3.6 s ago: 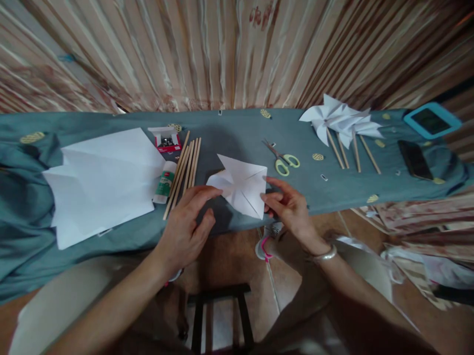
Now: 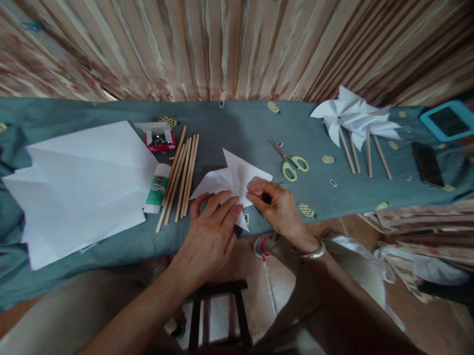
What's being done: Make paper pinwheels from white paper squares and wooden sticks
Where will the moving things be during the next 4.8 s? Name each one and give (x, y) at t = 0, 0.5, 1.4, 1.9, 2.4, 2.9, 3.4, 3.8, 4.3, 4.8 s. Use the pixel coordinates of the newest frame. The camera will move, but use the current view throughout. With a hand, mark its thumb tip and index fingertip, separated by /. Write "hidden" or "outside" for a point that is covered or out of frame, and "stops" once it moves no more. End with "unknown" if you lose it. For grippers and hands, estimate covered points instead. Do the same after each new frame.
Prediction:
white paper pinwheel: (237, 185) (238, 183) (240, 187) (245, 189) (244, 197) (238, 206) (239, 206) (236, 206) stops
left hand: (230, 226)/(243, 209) (236, 216)/(246, 196) (233, 207)/(242, 190) (228, 204)/(241, 189) (230, 216)/(221, 175) (213, 196)/(216, 158) (220, 207)/(234, 204) (218, 210)/(233, 207) (218, 213)/(231, 210) (221, 214)/(231, 213)
right hand: (249, 195)/(248, 194) (250, 194)/(249, 196) (263, 179)/(262, 165) (257, 175)/(253, 166) (274, 196)/(269, 185) (277, 224)/(268, 204) (261, 232)/(252, 228) (257, 216)/(247, 217) (251, 209)/(246, 198) (248, 207)/(245, 190)

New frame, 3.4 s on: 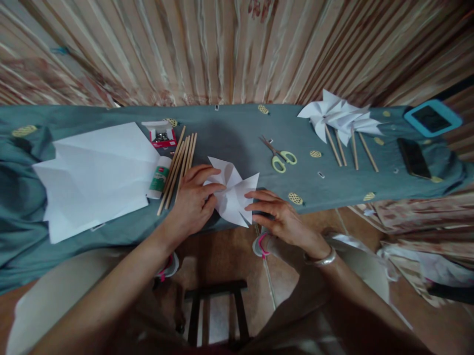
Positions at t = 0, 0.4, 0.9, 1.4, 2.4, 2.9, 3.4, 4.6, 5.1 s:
left hand: (213, 192)/(227, 191) (212, 195)/(226, 193) (212, 198)/(224, 197) (214, 199)/(225, 199) (219, 199)/(229, 194) (219, 200)/(229, 196) (220, 201)/(232, 199) (220, 194)/(231, 192) (203, 182)/(207, 185)
right hand: (252, 216)/(244, 213) (247, 201)/(239, 203) (242, 195)/(238, 186) (240, 194)/(237, 180) (238, 193)/(235, 180) (239, 193)/(234, 180) (239, 193)/(234, 183) (241, 193)/(238, 183) (257, 167)/(256, 162)

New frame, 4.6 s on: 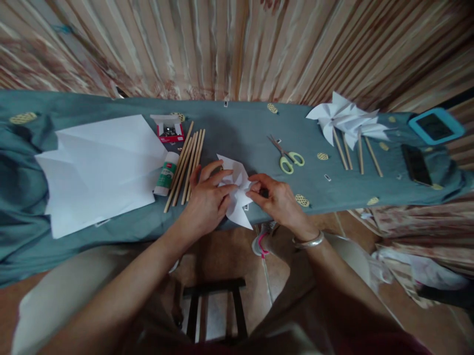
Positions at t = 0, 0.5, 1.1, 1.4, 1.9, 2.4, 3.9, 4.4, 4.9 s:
white paper pinwheel: (237, 189) (230, 190) (230, 190) (230, 190) (230, 190) (230, 190) (230, 190) (228, 182) (239, 170)
small metal thumbtack: hidden hidden hidden hidden hidden (196, 159) hidden (250, 170) (253, 175)
left hand: (229, 193)/(240, 191) (213, 180)/(217, 183) (198, 172)/(204, 174) (123, 137)/(126, 122) (130, 137)/(132, 124) (199, 164)/(198, 158) (213, 225)/(210, 213) (230, 182)/(235, 181) (252, 175)/(245, 170)
right hand: (249, 192)/(246, 182) (268, 167)/(266, 161) (217, 161)/(210, 160) (186, 147)/(182, 149) (177, 144)/(180, 148) (192, 156)/(198, 163) (256, 166)/(255, 168) (249, 168)/(248, 168) (257, 179)/(256, 180)

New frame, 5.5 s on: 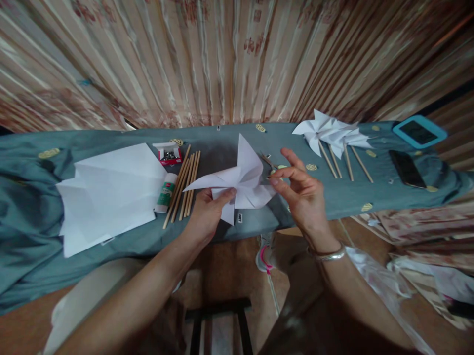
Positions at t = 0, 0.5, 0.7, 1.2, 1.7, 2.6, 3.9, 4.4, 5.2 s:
small metal thumbtack: (268, 178) (245, 204) (244, 195) (242, 194) (241, 195) (242, 195) (243, 193) (243, 195) hidden
left hand: (240, 189)/(235, 185) (239, 188)/(238, 185) (239, 192)/(240, 190) (242, 196)/(242, 197) (241, 197)/(242, 199) (241, 198)/(243, 196) (241, 193)/(239, 191) (245, 199)/(245, 197) (239, 191)/(233, 187)
right hand: (269, 179)/(270, 180) (251, 199)/(251, 202) (247, 199)/(247, 203) (246, 199)/(245, 200) (245, 200)/(244, 202) (245, 198)/(245, 199) (246, 197)/(243, 192) (246, 196)/(245, 199) (232, 218)/(235, 223)

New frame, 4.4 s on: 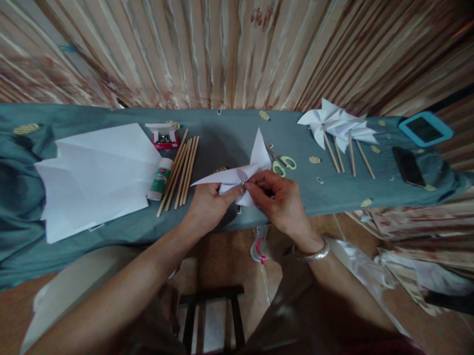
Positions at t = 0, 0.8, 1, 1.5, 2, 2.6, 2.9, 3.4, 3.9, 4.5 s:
white paper pinwheel: (243, 179) (237, 170) (233, 169) (228, 166) (238, 175) (238, 178) stops
left hand: (245, 188)/(245, 186) (239, 180)/(233, 175) (235, 178)/(230, 175) (229, 173)/(225, 171) (237, 179)/(237, 182) (237, 183)/(238, 186) (237, 183)/(238, 185) (237, 184)/(237, 186) (237, 185)/(238, 185) (241, 185)/(236, 185)
right hand: (247, 186)/(245, 189) (231, 208)/(234, 214) (213, 218)/(213, 220) (211, 216)/(211, 219) (244, 188)/(243, 193) (243, 187)/(242, 192) (242, 187)/(242, 192) (242, 187)/(242, 193) (242, 187)/(244, 190) (244, 186)/(246, 191)

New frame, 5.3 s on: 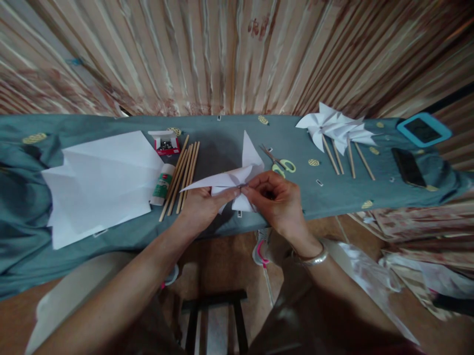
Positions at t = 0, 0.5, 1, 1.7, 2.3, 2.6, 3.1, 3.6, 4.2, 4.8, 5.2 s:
white paper pinwheel: (240, 183) (239, 182) (240, 186) (242, 187) (241, 186) (241, 187) (240, 187) (240, 187) (240, 191) (255, 171) (261, 164)
small metal thumbtack: (241, 188) (240, 188) (240, 190) hidden hidden hidden hidden hidden hidden (254, 172) (260, 166)
left hand: (241, 190)/(236, 189) (239, 190)/(233, 191) (238, 191)/(236, 190) (237, 190)/(235, 184) (241, 190)/(234, 183) (242, 191)/(234, 182) (241, 190)/(237, 184) (238, 192)/(235, 185) (237, 194)/(237, 188) (198, 169)/(201, 160) (193, 196)/(195, 191)
right hand: (241, 190)/(248, 190) (243, 187)/(259, 171) (241, 192)/(244, 184) (243, 189)/(243, 189) (244, 189)/(244, 190) (244, 190)/(244, 191) (244, 191)/(245, 191) (242, 191)/(243, 192) (239, 193)/(243, 192) (253, 174)/(260, 171) (260, 169)/(264, 159)

